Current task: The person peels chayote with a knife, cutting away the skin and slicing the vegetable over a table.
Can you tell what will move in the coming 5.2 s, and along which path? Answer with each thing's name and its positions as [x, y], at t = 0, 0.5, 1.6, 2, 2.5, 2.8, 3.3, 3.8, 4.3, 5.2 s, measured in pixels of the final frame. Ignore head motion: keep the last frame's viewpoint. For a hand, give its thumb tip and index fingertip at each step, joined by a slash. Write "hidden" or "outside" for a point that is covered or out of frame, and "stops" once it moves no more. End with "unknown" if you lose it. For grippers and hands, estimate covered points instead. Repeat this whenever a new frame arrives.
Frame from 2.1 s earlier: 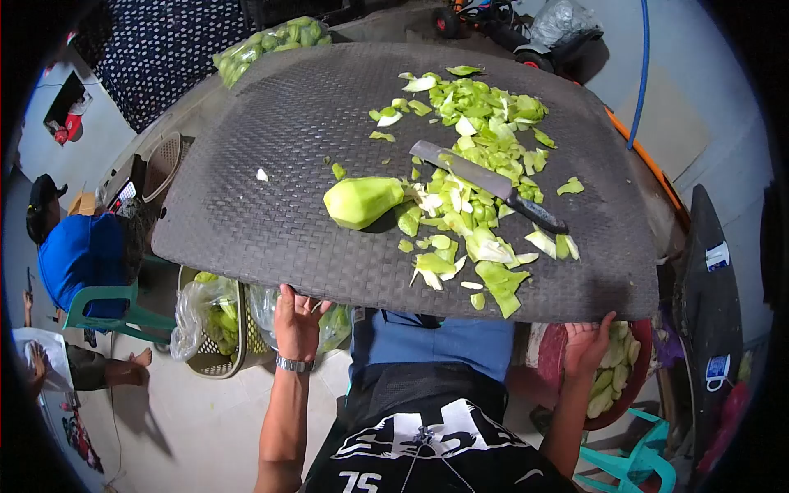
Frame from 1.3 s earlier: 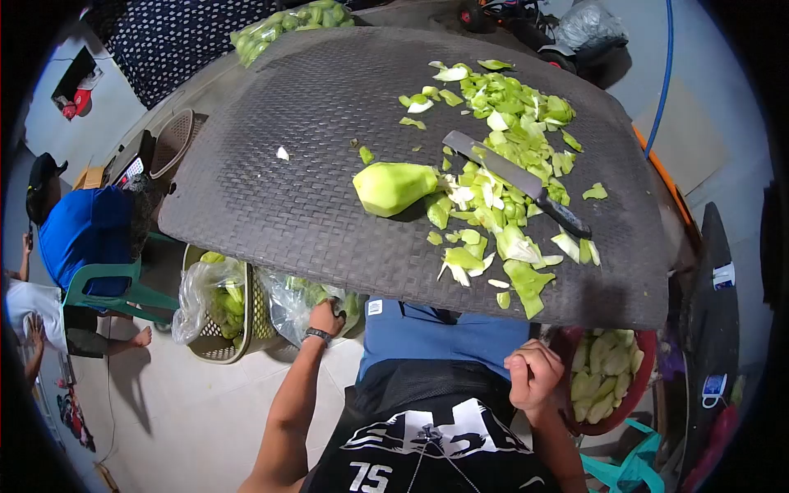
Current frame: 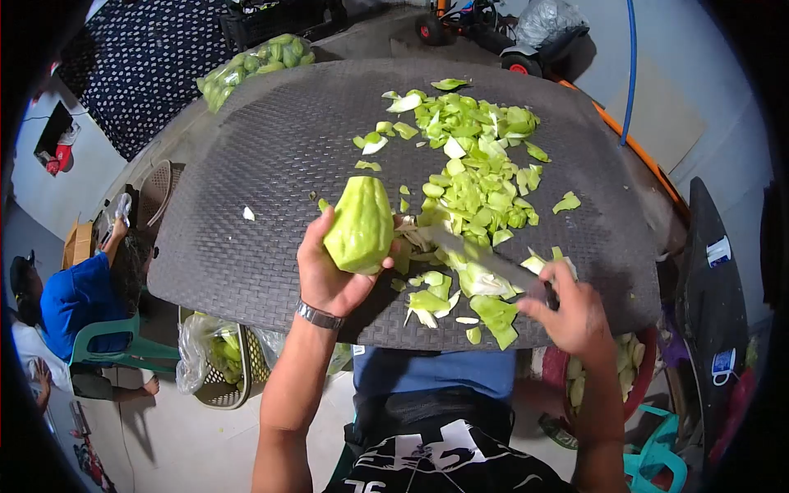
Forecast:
peeled green chayote: [360, 226] [355, 238] [432, 171] [429, 175] [427, 175] [428, 175] [429, 172] [431, 174] [431, 176] [438, 179]
black-handled kitchen knife: [496, 265] [512, 297] [472, 146] [430, 214] [428, 215] [430, 212] [431, 204] [430, 210] stops
left hand: [319, 207]/[372, 193] [313, 229]/[356, 208] [407, 128]/[446, 130] [410, 137]/[437, 143] [410, 147]/[443, 150] [410, 148]/[441, 152] [413, 151]/[442, 153] [417, 156]/[435, 141] [414, 157]/[430, 148] [421, 158]/[439, 157]
right hand: [519, 305]/[548, 272] [525, 328]/[558, 299] [479, 182]/[501, 158] [445, 247]/[457, 154] [444, 235]/[446, 164] [447, 234]/[445, 172] [452, 235]/[450, 166] [451, 232]/[448, 163] [444, 232]/[461, 144] [454, 235]/[467, 149]

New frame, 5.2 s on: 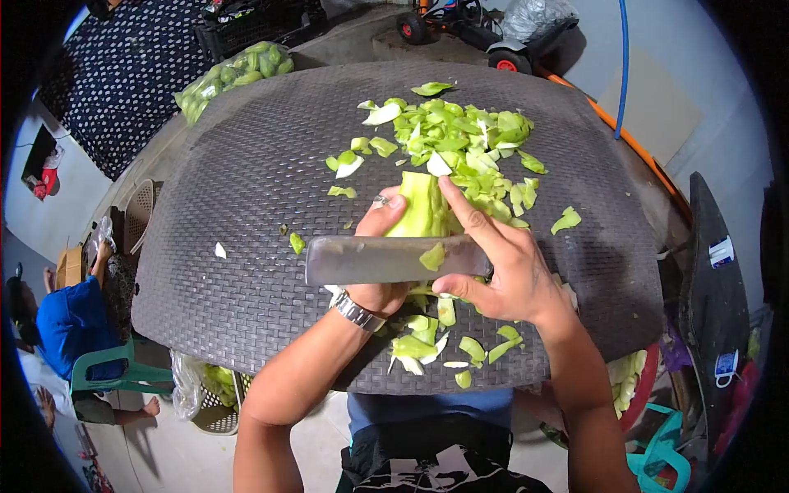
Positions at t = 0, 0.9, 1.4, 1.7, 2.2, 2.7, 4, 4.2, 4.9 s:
peeled green chayote: [418, 214] [429, 254] [424, 259] [431, 255] [414, 243] [412, 226] [415, 218] [416, 219] [431, 222]
black-handled kitchen knife: [411, 259] [435, 223] [426, 231] [436, 202] [425, 202] [403, 272] [408, 254] [409, 256] [416, 256]
left hand: [395, 195]/[417, 188] [408, 215]/[433, 203] [393, 214]/[425, 203] [419, 219]/[445, 207] [391, 196]/[429, 198] [387, 189]/[424, 187] [390, 196]/[415, 178] [393, 199]/[415, 180] [409, 203]/[426, 184]
right hand: [436, 288]/[450, 183] [458, 265]/[462, 178] [448, 267]/[455, 181] [463, 239]/[462, 183] [456, 242]/[474, 170] [426, 296]/[433, 204] [437, 288]/[433, 207] [436, 284]/[434, 201] [441, 287]/[455, 182]

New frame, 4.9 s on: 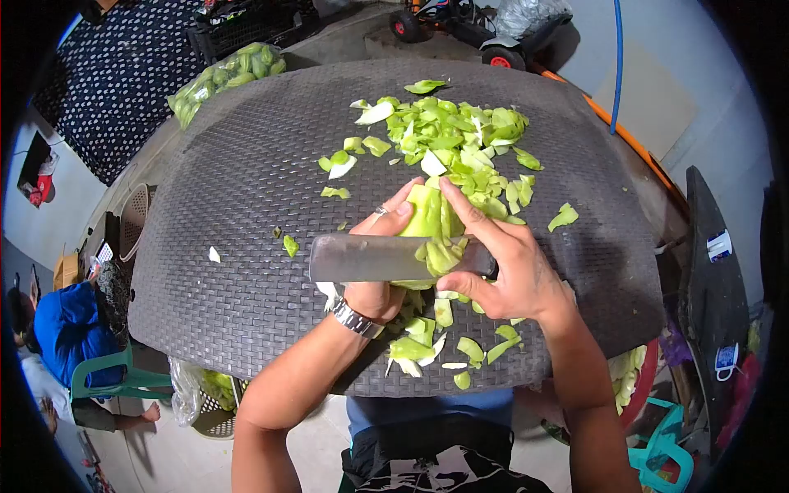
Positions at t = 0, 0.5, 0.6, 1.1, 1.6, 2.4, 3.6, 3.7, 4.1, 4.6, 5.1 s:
peeled green chayote: [425, 222] [431, 223] [431, 224] [418, 229] [422, 229] [410, 231] [398, 239] [400, 213] [402, 222] [400, 231] [399, 234]
black-handled kitchen knife: [411, 258] [412, 253] [416, 246] [482, 161] [457, 188] [439, 192] [434, 212] [417, 250] [404, 273] [476, 187] [479, 169]
left hand: [402, 203]/[420, 183] [413, 208]/[426, 186] [410, 211]/[428, 189] [390, 198]/[423, 194] [394, 202]/[426, 196] [383, 186]/[423, 191] [364, 191]/[405, 187] [370, 197]/[407, 192] [372, 200]/[412, 196] [367, 197]/[403, 192] [365, 189]/[423, 194]
right hand: [437, 288]/[449, 180] [448, 276]/[449, 182] [448, 268]/[450, 180] [509, 180]/[510, 212] [465, 221]/[496, 213] [461, 221]/[479, 211] [453, 252]/[473, 191] [436, 278]/[461, 185] [421, 305]/[428, 205] [494, 195]/[484, 214] [512, 179]/[521, 220]

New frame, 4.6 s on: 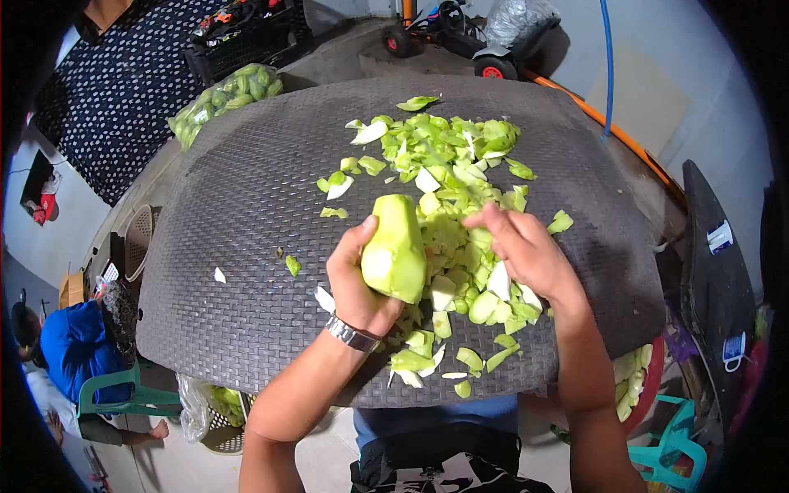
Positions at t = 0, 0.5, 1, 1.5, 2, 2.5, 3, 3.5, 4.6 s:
peeled green chayote: [394, 249] [394, 251] [396, 255] [397, 245] [404, 272] [410, 260] [423, 262] [422, 282] [405, 243]
black-handled kitchen knife: [466, 202] [470, 184] [464, 217] [399, 291] [424, 235] [475, 197] [445, 215] [419, 258] [460, 180]
left hand: [362, 218]/[396, 211] [360, 210]/[416, 212] [364, 212]/[414, 213] [370, 215]/[419, 212] [365, 225]/[412, 220] [387, 225]/[421, 219] [430, 270]/[426, 221] [426, 271]/[418, 223] [377, 208]/[415, 208]
right hand: [482, 210]/[476, 228] [501, 192]/[513, 231] [490, 199]/[508, 224] [415, 323]/[419, 223] [439, 269]/[443, 205] [500, 192]/[511, 239] [453, 263]/[466, 218] [432, 295]/[443, 210] [487, 206]/[485, 220]

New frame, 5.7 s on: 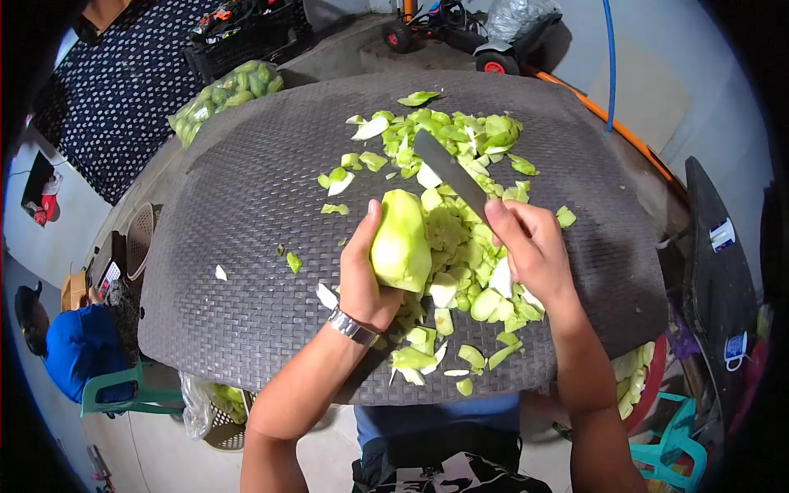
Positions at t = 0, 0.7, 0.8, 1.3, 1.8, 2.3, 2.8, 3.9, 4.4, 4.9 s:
peeled green chayote: [401, 242] [411, 252] [420, 274] [442, 354] [448, 373] [453, 385] [488, 393] [472, 413] [484, 411] [493, 413]
black-handled kitchen knife: [464, 184] [417, 286] [419, 326] [445, 392] [440, 405] [442, 413] [486, 411] [510, 372] [514, 363] [509, 365]
left hand: [369, 201]/[406, 204] [379, 215]/[410, 223] [392, 232]/[419, 236] [405, 304]/[432, 308] [416, 333]/[440, 327] [409, 350]/[438, 336] [426, 362]/[470, 322] [479, 442]/[479, 385] [496, 437]/[490, 407] [506, 429]/[497, 405]
right hand: [487, 208]/[500, 243] [441, 333]/[469, 234] [435, 377]/[471, 260] [463, 445]/[483, 336] [457, 459]/[488, 350] [461, 461]/[483, 354] [507, 448]/[502, 381] [517, 428]/[521, 414] [517, 421]/[520, 403] [505, 443]/[522, 403]

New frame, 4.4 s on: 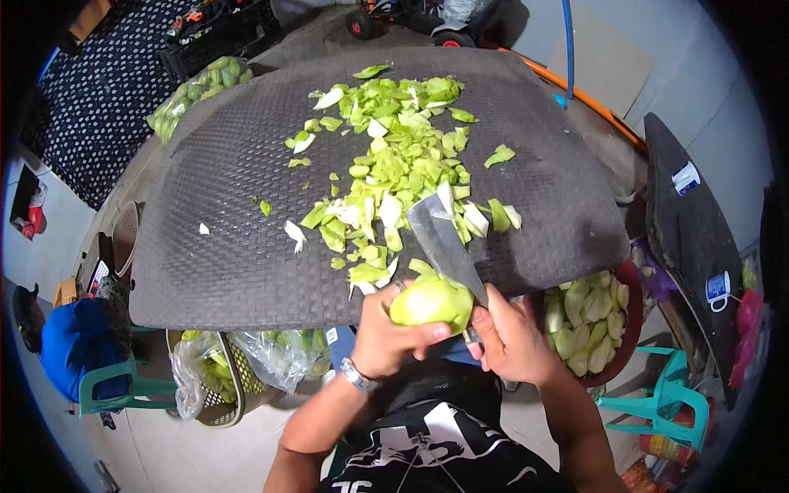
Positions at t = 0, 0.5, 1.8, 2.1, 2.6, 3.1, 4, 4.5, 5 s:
peeled green chayote: [432, 303] [439, 302] [423, 294] [428, 287] [427, 278] [418, 273] [434, 247] [437, 233] [433, 226]
black-handled kitchen knife: [452, 256] [447, 256] [411, 250] [409, 243] [401, 241] [395, 231] [416, 205] [448, 244] [445, 234]
left hand: [446, 328]/[438, 304] [452, 313]/[444, 299] [434, 301]/[426, 274] [442, 296]/[433, 269] [431, 284]/[431, 270] [425, 293]/[415, 255] [412, 266]/[388, 231] [436, 263]/[432, 199] [435, 253]/[427, 195]
right hand: [466, 313]/[469, 300] [456, 333]/[471, 300] [417, 349]/[459, 290] [422, 343]/[464, 278] [427, 336]/[465, 276] [428, 323]/[458, 277] [459, 287]/[470, 281] [458, 260]/[467, 253] [457, 248]/[467, 241]

